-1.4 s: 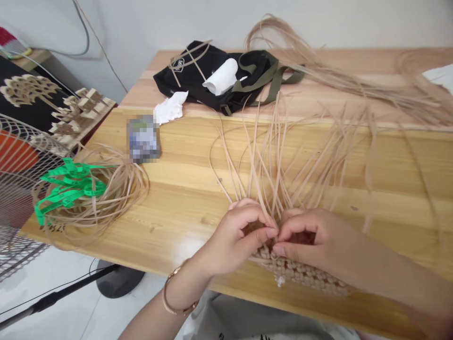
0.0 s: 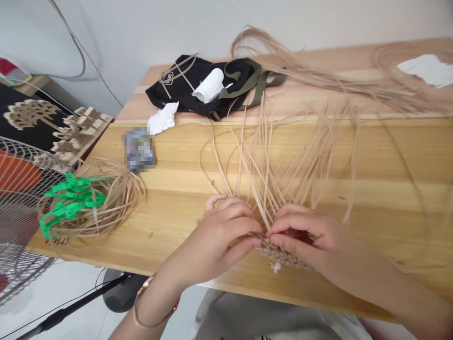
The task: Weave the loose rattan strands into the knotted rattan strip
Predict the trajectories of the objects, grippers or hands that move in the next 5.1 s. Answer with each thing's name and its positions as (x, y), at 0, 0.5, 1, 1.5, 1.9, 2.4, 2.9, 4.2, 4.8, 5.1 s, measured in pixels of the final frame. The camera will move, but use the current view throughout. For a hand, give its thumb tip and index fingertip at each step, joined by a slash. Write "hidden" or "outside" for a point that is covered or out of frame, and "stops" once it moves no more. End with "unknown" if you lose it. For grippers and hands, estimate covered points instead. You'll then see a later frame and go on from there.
knotted rattan strip with loose strands: (277, 250) (280, 250) (279, 248) (278, 248) (277, 245) (278, 245) (278, 245) (278, 244) (276, 240) (278, 240)
left hand: (260, 238)/(263, 240) (265, 234)/(271, 243) (265, 234)/(270, 242) (265, 249)/(264, 251) (266, 244)/(267, 248) (263, 239)/(263, 242) (260, 236)/(261, 238) (253, 239)/(260, 238) (248, 238)/(256, 232) (255, 233)/(263, 238)
right hand: (269, 235)/(269, 247) (280, 236)/(275, 249) (283, 234)/(284, 250) (282, 232)/(282, 247) (280, 231)/(281, 246) (281, 229)/(279, 244) (280, 234)/(277, 244) (272, 230)/(265, 239) (268, 224)/(261, 231) (269, 225)/(260, 228)

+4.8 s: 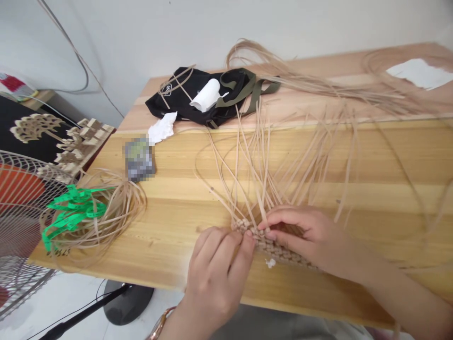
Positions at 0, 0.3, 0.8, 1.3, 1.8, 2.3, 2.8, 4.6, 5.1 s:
left hand: (246, 246)/(254, 239) (253, 240)/(261, 245) (261, 252)/(262, 242) (261, 243)/(265, 238) (264, 228)/(267, 227) (263, 225)/(263, 232) (263, 226)/(259, 233) (247, 260)/(260, 237) (249, 252)/(256, 259)
right hand: (266, 230)/(259, 238) (267, 232)/(258, 235) (264, 227)/(255, 230) (269, 238)/(262, 231) (267, 240)/(266, 218) (265, 238)/(261, 215) (274, 226)/(261, 223) (313, 274)/(294, 269) (282, 241)/(279, 257)

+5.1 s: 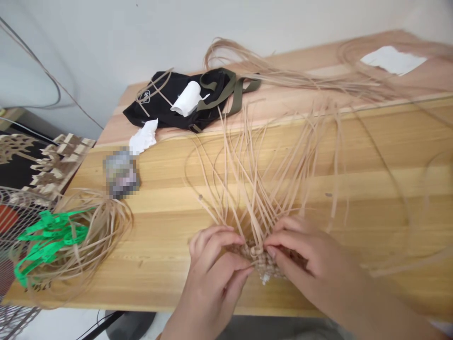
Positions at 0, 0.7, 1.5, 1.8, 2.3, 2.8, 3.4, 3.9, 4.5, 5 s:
knotted rattan strip with loose strands: (269, 261) (277, 263) (278, 267) (275, 269) (268, 265) (269, 267) (264, 267) (266, 271) (266, 270) (268, 262)
left hand: (243, 261)/(249, 269) (243, 266)/(248, 278) (245, 276)/(253, 270) (259, 256)/(261, 255) (256, 236)/(255, 245) (263, 244)/(264, 252) (252, 234)/(252, 246) (256, 235)/(256, 245) (251, 226)/(251, 235) (244, 217)/(243, 224)
right hand: (275, 245)/(273, 263) (256, 238)/(261, 237) (258, 232)/(257, 220) (264, 235)/(267, 258) (270, 250)/(265, 266) (261, 249)/(279, 271) (262, 252)/(278, 275) (257, 250)/(271, 266) (252, 251)/(260, 263) (257, 240)/(255, 251)

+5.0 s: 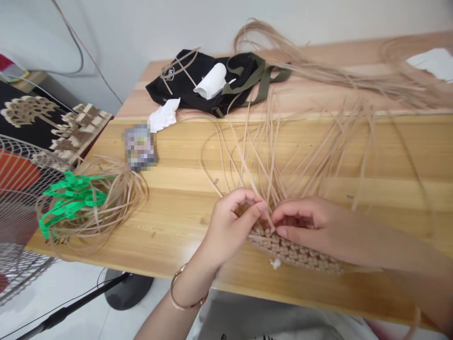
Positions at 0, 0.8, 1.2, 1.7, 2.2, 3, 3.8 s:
knotted rattan strip with loose strands: (287, 249) (289, 245) (292, 244) (292, 246) (291, 246) (292, 249) (275, 242)
left hand: (266, 203)/(265, 210) (271, 232)/(273, 229) (272, 232)/(266, 229) (274, 232)/(267, 229) (273, 232)/(269, 226) (273, 233)/(267, 229) (282, 245)/(267, 227)
right hand: (275, 228)/(270, 238) (280, 224)/(278, 233) (271, 220)/(274, 220) (281, 227)/(279, 229) (283, 213)/(275, 219) (272, 224)/(273, 232) (284, 231)/(275, 240)

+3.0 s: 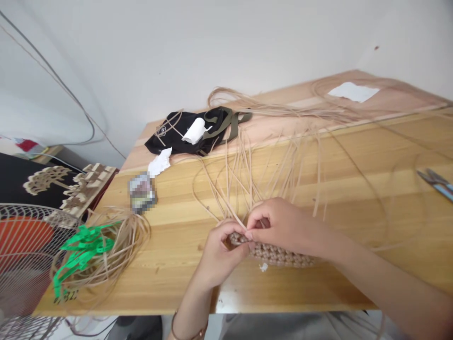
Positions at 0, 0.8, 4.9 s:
knotted rattan strip with loose strands: (269, 252) (255, 250) (261, 243)
left hand: (254, 243)/(249, 240) (259, 250)/(248, 238) (211, 238)/(218, 224)
right hand: (250, 234)/(251, 241) (261, 238)/(256, 249) unknown

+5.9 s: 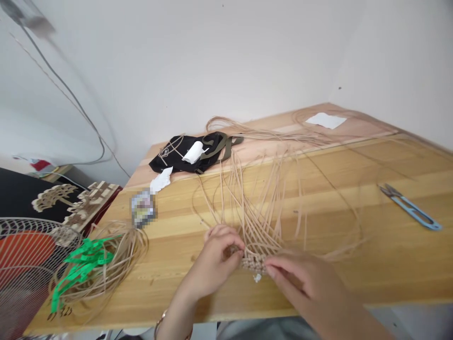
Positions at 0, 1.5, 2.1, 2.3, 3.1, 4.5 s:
knotted rattan strip with loose strands: (260, 263) (244, 259) (267, 275) (268, 276) (269, 278) (254, 271)
left hand: (239, 253)/(245, 254) (229, 257)/(240, 259) (241, 265)/(249, 270) (243, 267)/(251, 274) (253, 263)/(256, 266) (228, 265)/(235, 258)

